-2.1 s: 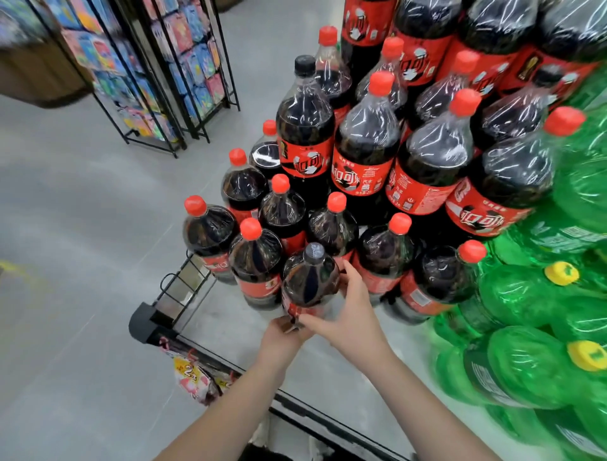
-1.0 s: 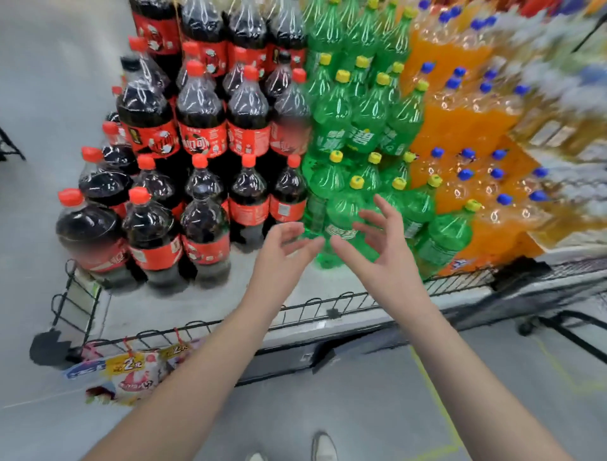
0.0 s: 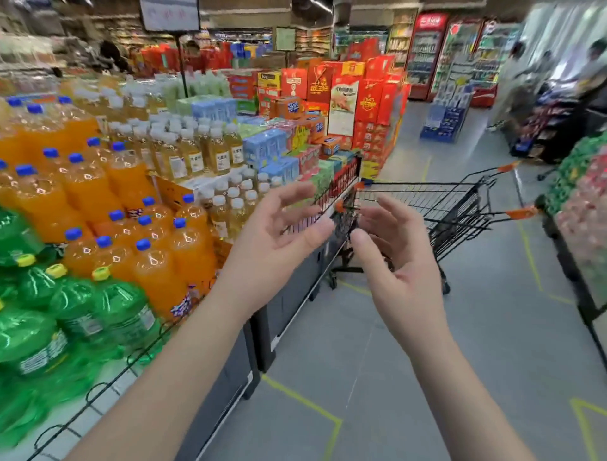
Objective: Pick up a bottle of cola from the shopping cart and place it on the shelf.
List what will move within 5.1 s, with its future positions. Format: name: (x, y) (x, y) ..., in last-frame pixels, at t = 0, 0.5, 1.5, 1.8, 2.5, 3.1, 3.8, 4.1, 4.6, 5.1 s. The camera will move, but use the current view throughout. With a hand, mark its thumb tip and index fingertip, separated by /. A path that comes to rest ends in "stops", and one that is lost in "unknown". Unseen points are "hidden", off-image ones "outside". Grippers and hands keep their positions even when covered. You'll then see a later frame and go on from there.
left hand: (330, 220)/(312, 186) (389, 178)/(380, 158) (394, 145)/(390, 140) (406, 132)/(403, 130) (407, 128)/(404, 127) (396, 138)/(393, 139) (391, 169)/(384, 171) (390, 180)/(381, 183) (391, 199)/(383, 201) (392, 211)/(379, 216)
right hand: (360, 232)/(379, 197) (410, 190)/(425, 169) (413, 147)/(420, 140) (428, 136)/(434, 130) (418, 133)/(423, 128) (404, 138)/(409, 136) (396, 186)/(405, 194) (393, 199)/(404, 207) (388, 209)/(393, 219) (390, 208)/(393, 215)

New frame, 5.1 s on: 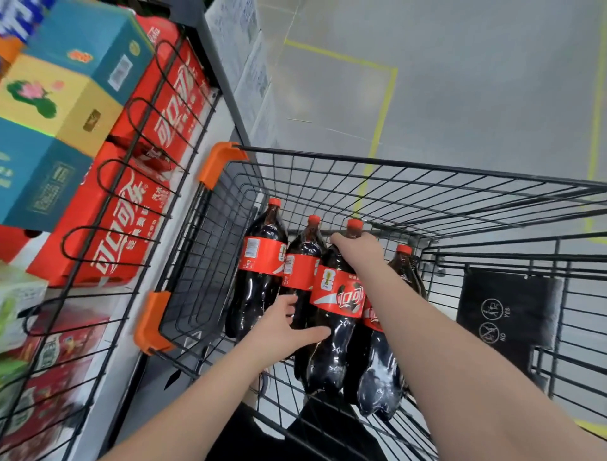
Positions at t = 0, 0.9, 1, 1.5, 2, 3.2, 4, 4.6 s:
red-capped cola bottle with trophy logo: (338, 304) (349, 301) (352, 292) (336, 230) hidden hidden hidden hidden
left hand: (329, 330)/(297, 292) (351, 367)/(331, 306) (352, 362)/(331, 296) (323, 338)/(290, 247) (89, 370)/outside unknown
right hand: (332, 234)/(342, 245) (361, 241)/(371, 241) (368, 233)/(380, 231) (338, 233)/(447, 34) unknown

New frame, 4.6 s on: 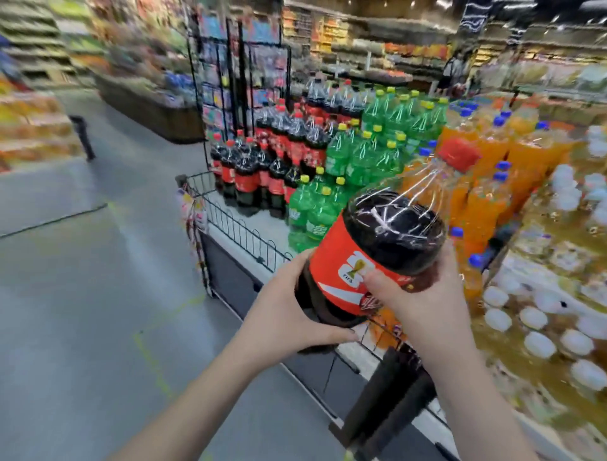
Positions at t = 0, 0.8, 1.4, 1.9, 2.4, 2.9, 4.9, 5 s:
red-capped cola bottle with trophy logo: (376, 252) (238, 160) (206, 134) (208, 137) (232, 140) (251, 151) (259, 178) (260, 189)
left hand: (354, 339)/(336, 259) (238, 212)/(216, 175) (200, 175)/(188, 141) (200, 173)/(199, 147) (225, 171)/(225, 144) (245, 179)/(247, 158) unknown
right hand: (354, 283)/(403, 227) (227, 173)/(244, 139) (190, 145)/(210, 121) (187, 139)/(217, 123) (215, 141)/(243, 127) (234, 146)/(261, 134) (246, 186)/(271, 176) (246, 185)/(271, 177)

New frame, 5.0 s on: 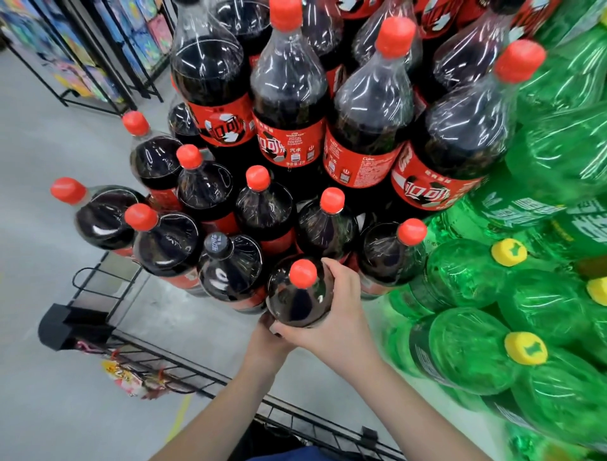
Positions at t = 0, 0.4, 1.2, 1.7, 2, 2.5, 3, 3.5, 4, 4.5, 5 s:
left hand: (311, 333)/(297, 305) (311, 326)/(302, 301) (318, 348)/(287, 310) (308, 358)/(283, 327) (316, 402)/(299, 361) outside unknown
right hand: (277, 332)/(321, 261) (275, 331)/(323, 256) (284, 335)/(335, 266) (296, 358)/(361, 298) (315, 408)/(394, 362) unknown

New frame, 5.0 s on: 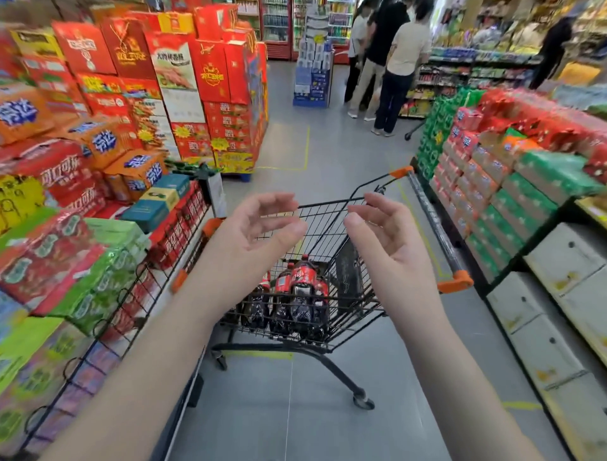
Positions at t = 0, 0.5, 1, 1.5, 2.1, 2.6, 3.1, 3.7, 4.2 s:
red-capped cola bottle with football logo: (304, 296) (304, 296) (304, 296) (304, 296) (305, 298) (306, 294) (307, 293) (303, 269) (289, 197)
left hand: (303, 225)/(295, 198) (307, 180)/(299, 169) (282, 169)/(277, 167) (287, 205)/(279, 209) (284, 243)/(275, 247) (293, 265)/(278, 269) (310, 300)/(297, 297) (305, 285)/(293, 272) (285, 225)/(275, 206)
right hand: (348, 220)/(360, 197) (340, 176)/(348, 165) (308, 167)/(317, 163) (304, 206)/(315, 214) (294, 254)/(304, 264) (298, 254)/(303, 260) (301, 247)/(307, 251) (298, 228)/(305, 227) (283, 180)/(291, 160)

